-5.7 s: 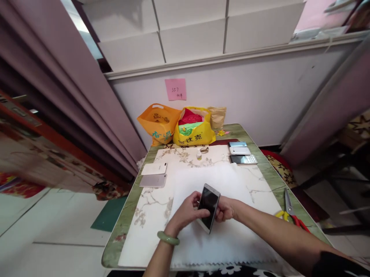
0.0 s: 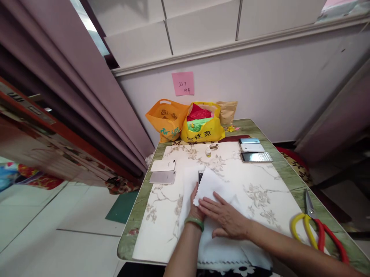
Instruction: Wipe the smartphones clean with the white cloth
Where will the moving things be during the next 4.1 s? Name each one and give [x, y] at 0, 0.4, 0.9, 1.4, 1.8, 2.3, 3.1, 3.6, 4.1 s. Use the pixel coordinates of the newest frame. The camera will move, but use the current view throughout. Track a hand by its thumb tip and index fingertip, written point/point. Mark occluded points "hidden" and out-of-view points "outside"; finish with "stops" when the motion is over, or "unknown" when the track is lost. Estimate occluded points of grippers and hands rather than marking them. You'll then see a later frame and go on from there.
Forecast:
white smartphone with black screen: hidden [203, 190] [204, 189] [202, 197] [201, 186] [206, 189] [209, 190] [211, 191] [217, 189]
right hand: [211, 236]/[200, 206] [205, 202]/[205, 179] [206, 190]/[203, 172] [204, 205]/[196, 186] [215, 232]/[205, 204] [212, 207]/[208, 187] [212, 216]/[202, 202] [219, 190]/[221, 187] [214, 178]/[217, 179]

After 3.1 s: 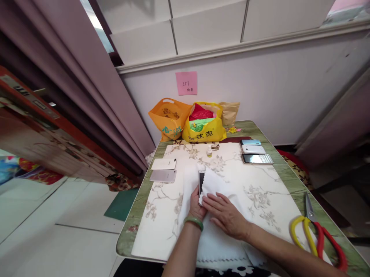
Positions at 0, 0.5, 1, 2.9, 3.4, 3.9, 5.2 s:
white smartphone with black screen: [210, 190] [212, 191] [218, 189] [198, 189] [200, 189] [207, 192] hidden
white cloth with zigzag edge: [223, 219] [226, 222] [225, 219] [224, 215] [219, 226] [225, 222] [222, 227]
right hand: [213, 216]/[203, 201] [220, 190]/[222, 187] [216, 178]/[218, 179] [238, 176]/[236, 182] [213, 199]/[213, 201] [210, 172]/[212, 175] [207, 203]/[203, 199]

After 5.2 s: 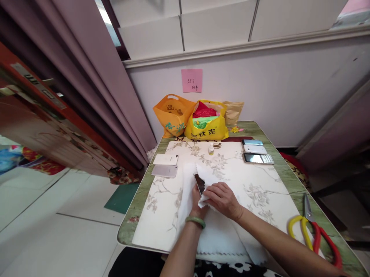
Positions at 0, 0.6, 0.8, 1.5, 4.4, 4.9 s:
white smartphone with black screen: hidden hidden [206, 187] [214, 199] [205, 202] [200, 189]
white cloth with zigzag edge: [221, 221] [223, 217] [225, 214] [226, 218] [218, 222] [219, 224]
right hand: [207, 198]/[204, 194] [221, 197]/[214, 193] [231, 186]/[226, 181] [209, 179]/[209, 180] [200, 186]/[200, 170] [213, 206]/[207, 192]

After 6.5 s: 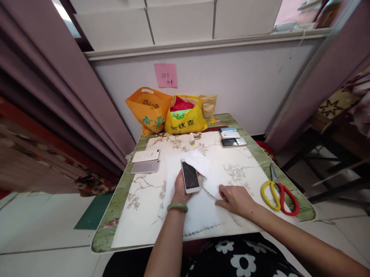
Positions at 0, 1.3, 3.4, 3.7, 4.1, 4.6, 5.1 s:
white smartphone with black screen: [190, 175] [195, 176] [190, 184] [191, 182] [191, 179] [196, 182] [198, 183]
white cloth with zigzag edge: [203, 199] [211, 202] [203, 208] [207, 207] [206, 208] [207, 203] [208, 205]
left hand: [187, 168]/[191, 167] [191, 169]/[195, 165] [190, 172]/[198, 167] [185, 176]/[193, 176] [187, 170]/[194, 167] [191, 168]/[197, 164] [190, 172]/[194, 169]
right hand: [219, 201]/[224, 197] [209, 164]/[212, 159] [190, 179]/[188, 162] [184, 182]/[179, 167] [194, 176]/[192, 161] [187, 163]/[186, 150] [186, 183]/[179, 170]

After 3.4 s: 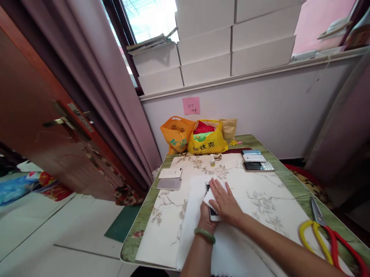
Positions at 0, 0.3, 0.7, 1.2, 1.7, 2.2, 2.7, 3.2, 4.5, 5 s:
white smartphone with black screen: [212, 205] [212, 203] [212, 200] [217, 204] [220, 205] [222, 208] [221, 200] [214, 195] [215, 197] [212, 210]
white cloth with zigzag edge: [224, 235] [229, 234] [228, 235] [229, 230] [230, 232] [237, 230] [234, 229] [232, 229] [233, 224] [230, 232]
left hand: [211, 191]/[219, 188] [206, 196]/[215, 196] [209, 190]/[215, 187] [212, 188]/[219, 185] [211, 192]/[216, 189] [220, 191]/[225, 195] [216, 188]/[220, 190] [210, 187]/[217, 189] [210, 189]/[216, 186] [210, 192]/[213, 188]
right hand: [211, 199]/[210, 182] [205, 202]/[201, 185] [215, 196]/[213, 180] [208, 182]/[208, 169] [207, 203]/[201, 188] [212, 179]/[214, 184] [217, 183]/[217, 185] [226, 176]/[224, 180] [240, 168]/[243, 173] [209, 195]/[204, 185]

